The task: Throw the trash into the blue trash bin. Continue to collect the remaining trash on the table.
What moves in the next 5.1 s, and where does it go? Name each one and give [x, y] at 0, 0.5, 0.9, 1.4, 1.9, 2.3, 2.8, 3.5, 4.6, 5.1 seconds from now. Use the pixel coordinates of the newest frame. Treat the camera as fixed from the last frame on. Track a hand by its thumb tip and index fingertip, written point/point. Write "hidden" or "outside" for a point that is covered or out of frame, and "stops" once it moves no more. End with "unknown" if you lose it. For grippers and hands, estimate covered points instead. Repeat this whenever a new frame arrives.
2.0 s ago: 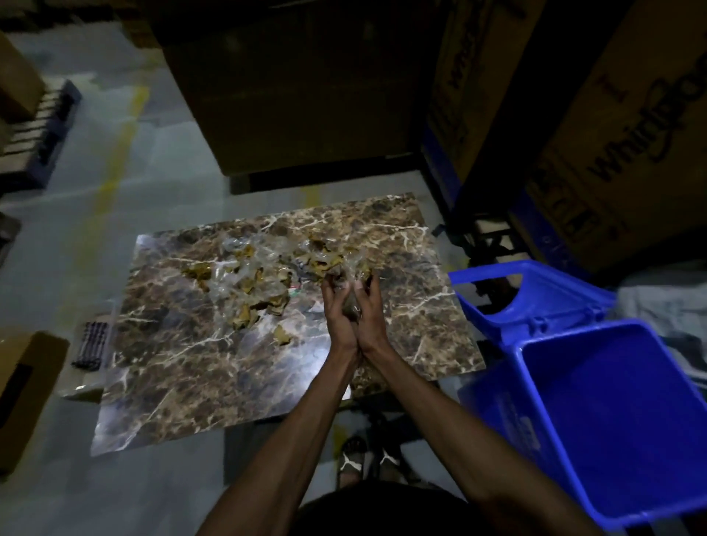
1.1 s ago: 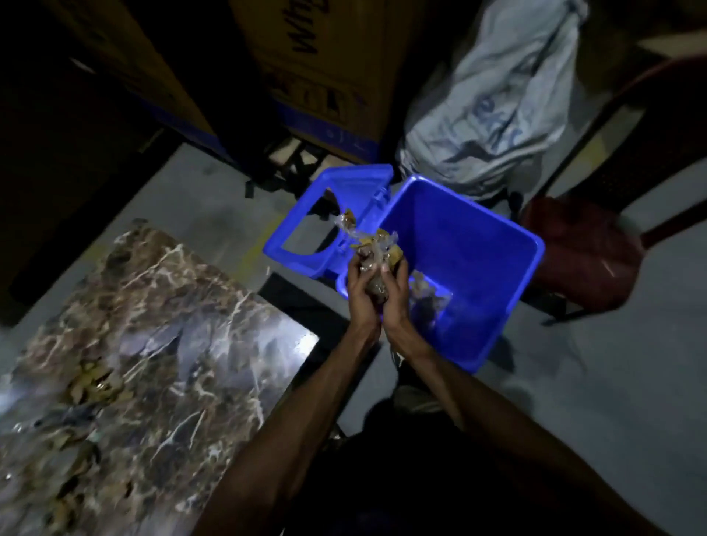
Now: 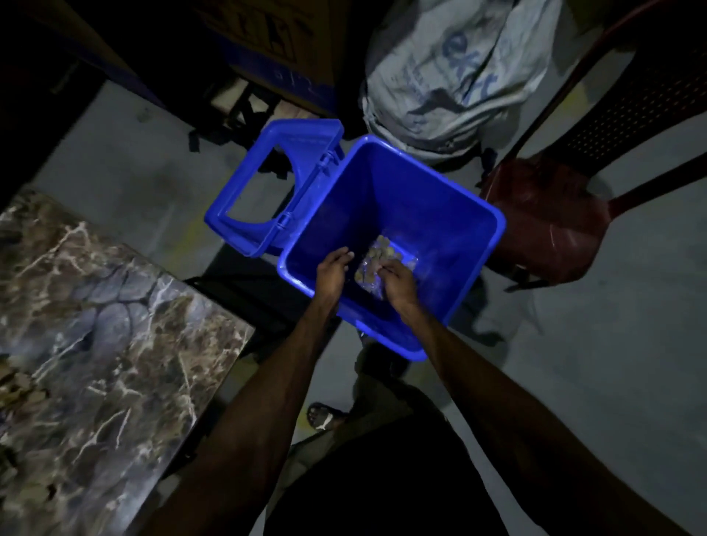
left hand: [352, 259]/[349, 252] [196, 442]/[196, 434] outside outside outside outside outside outside outside unknown
right hand: [380, 275]/[376, 275] [207, 440]/[197, 430] outside [39, 523]/[40, 514] outside outside outside outside outside unknown

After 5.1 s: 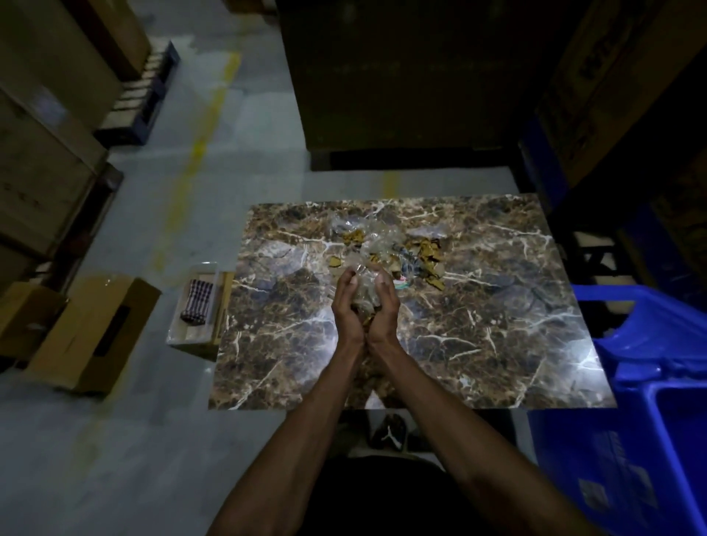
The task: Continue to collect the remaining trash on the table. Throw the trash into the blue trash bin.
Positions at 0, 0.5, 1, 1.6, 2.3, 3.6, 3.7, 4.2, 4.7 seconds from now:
bunch of crumpled clear plastic and brown scraps: [394, 307] [438, 318] [605, 379] outside outside hidden hidden hidden hidden

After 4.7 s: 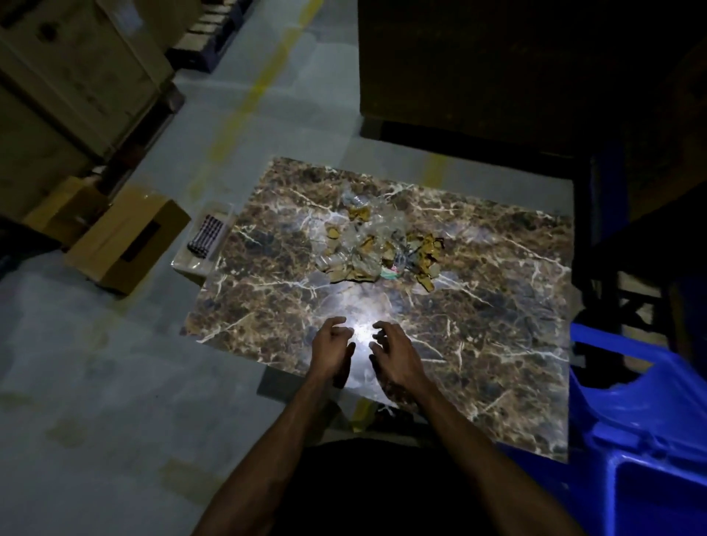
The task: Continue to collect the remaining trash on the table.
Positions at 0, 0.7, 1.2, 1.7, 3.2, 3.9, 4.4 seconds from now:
bunch of clear plastic film scraps: [353, 254] [357, 252] [350, 263] [354, 271] [383, 264] [460, 364] [610, 465]
left hand: [346, 337]/[347, 328] [344, 271]/[334, 258] [327, 262]/[315, 251] [328, 262]/[321, 257] [381, 267]/[365, 259] [462, 375]/[457, 358] [623, 489]/[627, 474]
right hand: [371, 342]/[372, 328] [355, 267]/[370, 248] [361, 271]/[378, 254] [379, 265]/[389, 262] [387, 272]/[392, 264] [467, 380]/[479, 366] [631, 497]/[637, 484]

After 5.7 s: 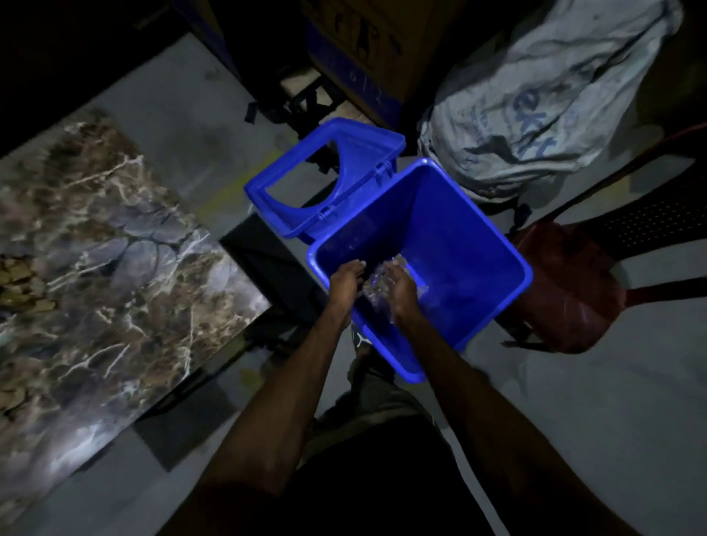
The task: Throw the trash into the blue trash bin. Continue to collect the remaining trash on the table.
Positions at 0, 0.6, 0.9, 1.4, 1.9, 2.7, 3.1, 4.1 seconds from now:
left hand: [362, 267]/[365, 262] [101, 419]/[93, 403] [48, 453]/[25, 442] [21, 458]/[8, 454] outside outside outside outside
right hand: [384, 264]/[378, 268] [92, 429]/[93, 404] [35, 452]/[36, 430] [18, 424]/[17, 414] outside outside outside outside

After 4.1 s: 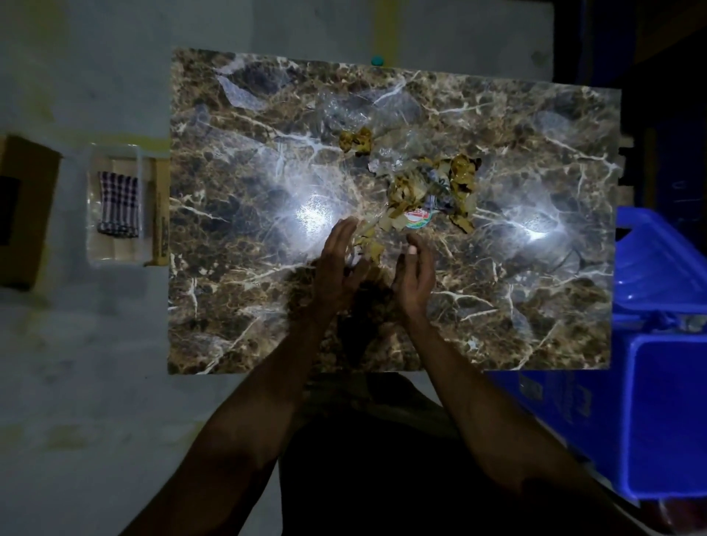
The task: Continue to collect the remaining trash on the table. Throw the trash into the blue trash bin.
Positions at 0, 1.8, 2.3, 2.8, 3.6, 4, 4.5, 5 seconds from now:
bunch of cardboard bits and tape: [370, 245] hidden hidden outside outside hidden hidden hidden

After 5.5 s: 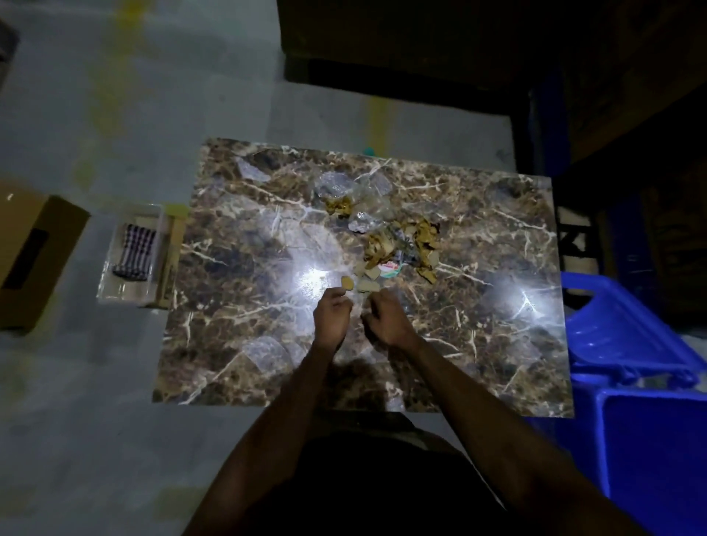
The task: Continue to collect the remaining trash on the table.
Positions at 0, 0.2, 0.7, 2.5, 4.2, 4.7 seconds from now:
left hand: [350, 304]/[348, 297] [335, 292]/[334, 284] [366, 283]/[357, 268] unknown
right hand: [365, 314]/[369, 311] [374, 295]/[374, 292] [412, 288]/[428, 261] unknown

